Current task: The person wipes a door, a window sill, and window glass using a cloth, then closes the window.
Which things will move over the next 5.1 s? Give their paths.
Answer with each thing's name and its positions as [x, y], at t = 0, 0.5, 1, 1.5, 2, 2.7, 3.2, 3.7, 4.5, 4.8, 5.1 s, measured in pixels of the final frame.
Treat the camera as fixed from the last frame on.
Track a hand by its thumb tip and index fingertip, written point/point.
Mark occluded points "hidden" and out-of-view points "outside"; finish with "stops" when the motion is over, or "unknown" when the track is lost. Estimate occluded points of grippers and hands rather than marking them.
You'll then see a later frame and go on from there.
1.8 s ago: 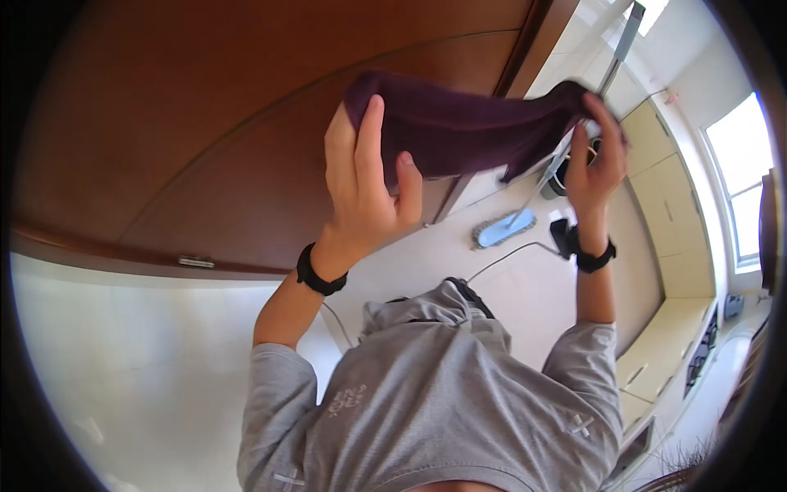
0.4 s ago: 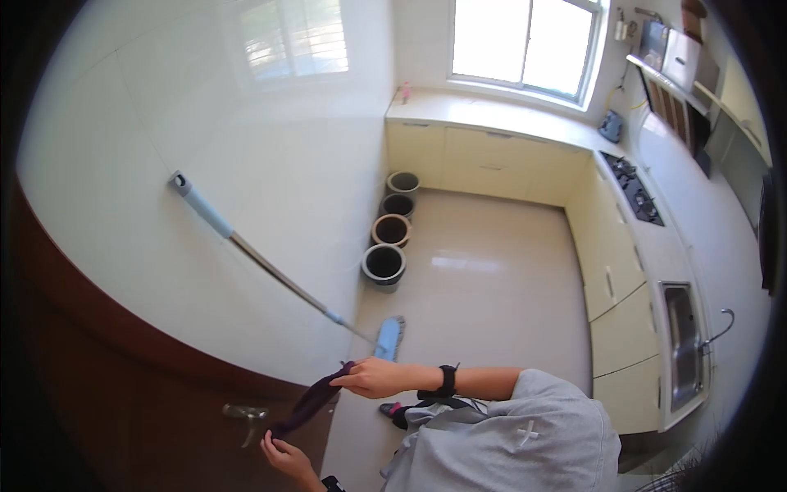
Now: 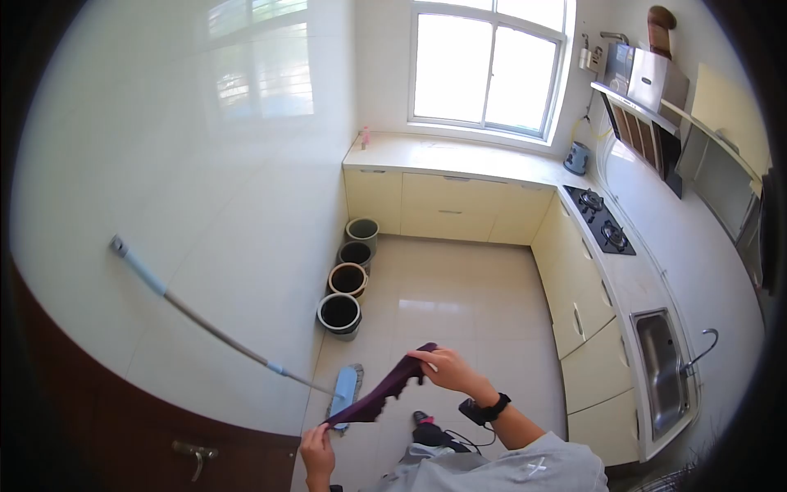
purple cloth: [384, 391] [518, 280] [467, 227] [475, 165] [472, 145] [454, 124] [426, 98] [423, 99] [415, 98] stops
sliding window panel with white frame: [453, 68] [453, 68] [453, 68] [453, 68] [453, 68] [453, 68] [453, 68] [457, 59] [451, 70] [443, 75] [441, 82]
left hand: [326, 433]/[327, 427] [465, 298]/[466, 298] [436, 221]/[437, 225] [454, 162]/[455, 163] [454, 139]/[455, 141] [444, 114]/[443, 113] [422, 88]/[421, 89] [415, 82]/[407, 79] stops
right hand: [421, 364]/[409, 354] [551, 264]/[550, 260] [501, 219]/[500, 218] [499, 171]/[498, 170] [487, 143]/[489, 142] [470, 128]/[471, 127] [481, 100]/[482, 99] [483, 86]/[490, 86] [485, 88]/[492, 87] stops

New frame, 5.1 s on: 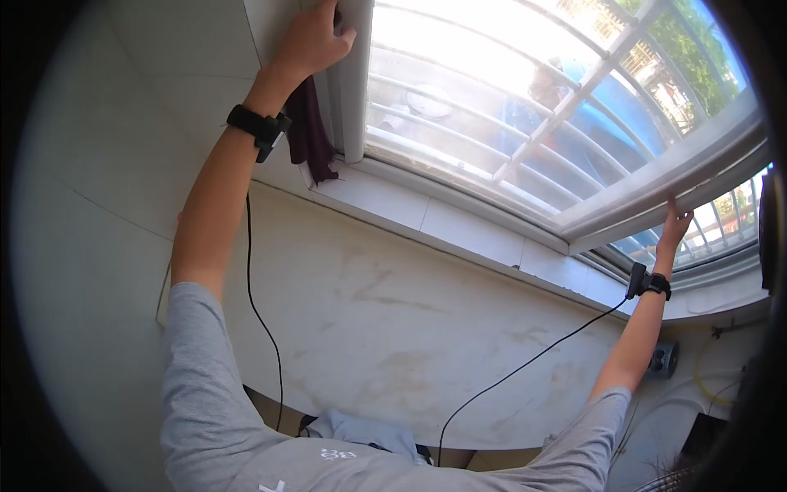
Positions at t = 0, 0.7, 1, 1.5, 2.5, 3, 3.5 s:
purple cloth: [309, 125] [460, 179] [494, 196] [396, 188] hidden [308, 104] [298, 102]
sliding window panel with white frame: [541, 92] [561, 149] [607, 179] [659, 194] stops
left hand: [344, 31]/[336, 3] [510, 129]/[515, 118] [564, 150]/[568, 138] [427, 78]/[423, 60] unknown
right hand: [672, 194]/[685, 199] [578, 245]/[588, 240] [586, 267]/[594, 259] [561, 205]/[582, 191] unknown

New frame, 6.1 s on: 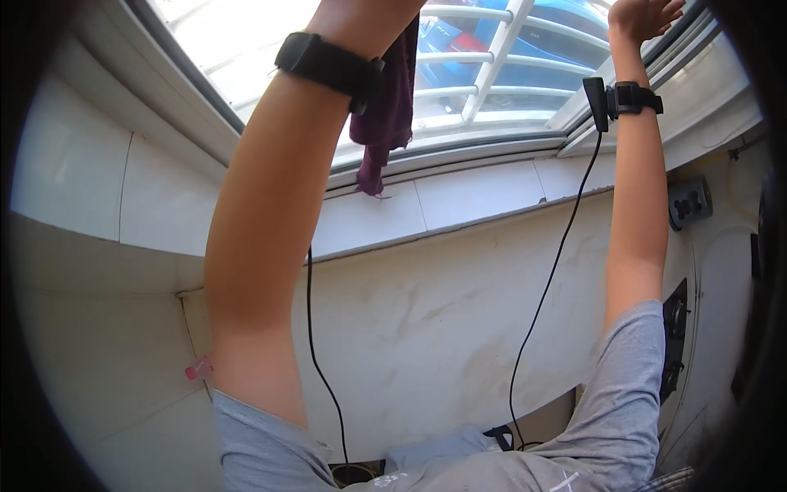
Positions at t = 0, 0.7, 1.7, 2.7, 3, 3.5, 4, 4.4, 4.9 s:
purple cloth: hidden [357, 136] outside outside hidden hidden hidden hidden hidden

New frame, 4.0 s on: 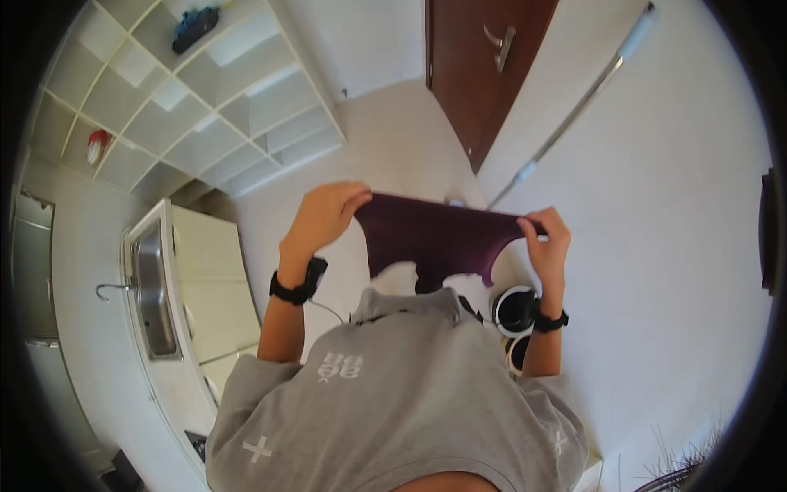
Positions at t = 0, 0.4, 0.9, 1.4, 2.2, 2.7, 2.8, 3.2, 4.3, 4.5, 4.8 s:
purple cloth: [437, 236] [455, 99] [481, 34] [475, 50] [452, 33] outside outside outside outside outside outside
brown wooden door: [473, 49] [473, 49] outside [517, 6] outside outside outside outside outside outside outside
left hand: [367, 197]/[363, 195] [405, 57]/[412, 59] [488, 17]/[489, 14] [496, 39]/[489, 46] [442, 15]/[447, 8] outside outside outside outside outside outside
right hand: [521, 220]/[527, 220] [502, 125]/[509, 126] [487, 45]/[490, 46] [480, 48]/[482, 50] [485, 34]/[486, 35] outside outside outside outside outside outside

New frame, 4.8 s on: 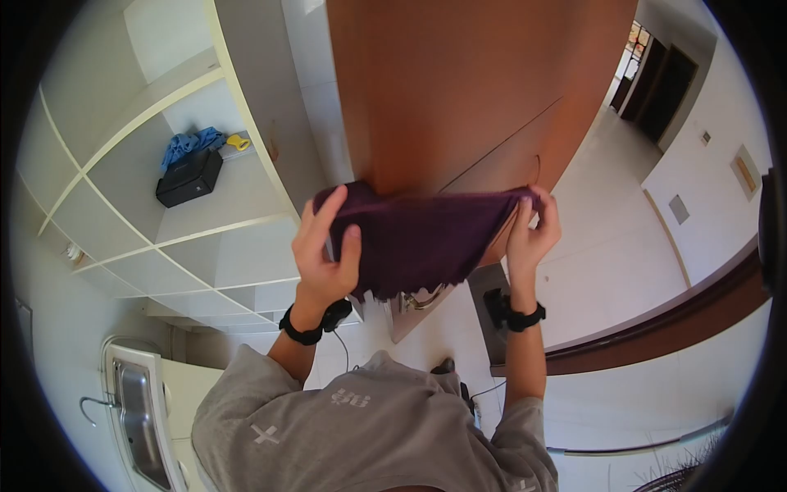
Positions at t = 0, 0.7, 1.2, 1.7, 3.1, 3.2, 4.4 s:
purple cloth: [424, 240] [452, 154] [477, 124] [477, 98] [536, 171] [541, 167] [596, 146]
brown wooden door: [467, 111] [476, 95] stops
left hand: [350, 228]/[337, 189] [352, 103]/[353, 96] [395, 56]/[390, 60] [403, 37]/[398, 42] [502, 192]/[498, 185] [501, 187]/[497, 181] [582, 125]/[582, 126]
right hand: [525, 196]/[531, 186] [531, 90]/[525, 86] [547, 68]/[540, 65] [554, 63]/[547, 58] [563, 150]/[564, 145] [569, 146]/[571, 141] [673, 121]/[674, 127]

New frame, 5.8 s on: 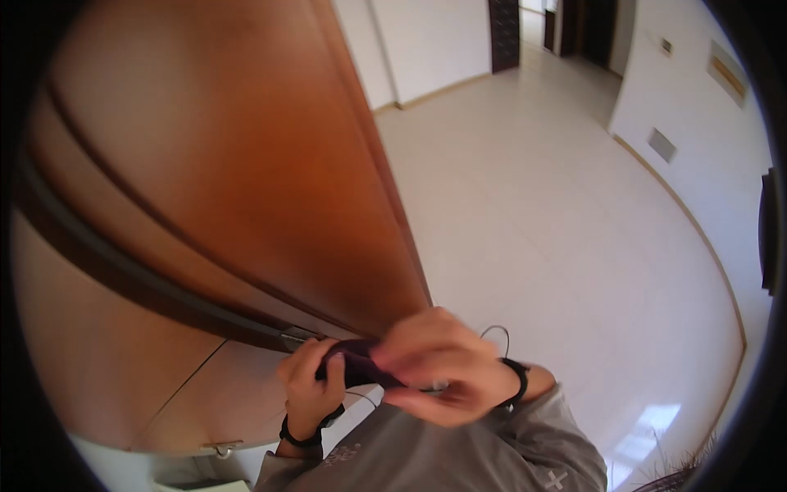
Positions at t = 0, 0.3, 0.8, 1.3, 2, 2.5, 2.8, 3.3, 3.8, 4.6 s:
purple cloth: [357, 363] [355, 365] [364, 355] [347, 392] [402, 396] [516, 443] [616, 461] [653, 467] outside hidden
left hand: [337, 353]/[337, 345] [333, 344]/[328, 342] [309, 350]/[293, 352] [317, 393]/[295, 399] [421, 429]/[422, 444] [573, 469]/[573, 473] [656, 464]/[659, 468] [686, 454]/[683, 461] outside unknown
right hand: [386, 392]/[394, 367] [366, 359]/[360, 338] [411, 327]/[423, 317] [379, 334]/[371, 332] [392, 370]/[390, 361] [444, 428]/[438, 433] [538, 475]/[525, 484] outside unknown

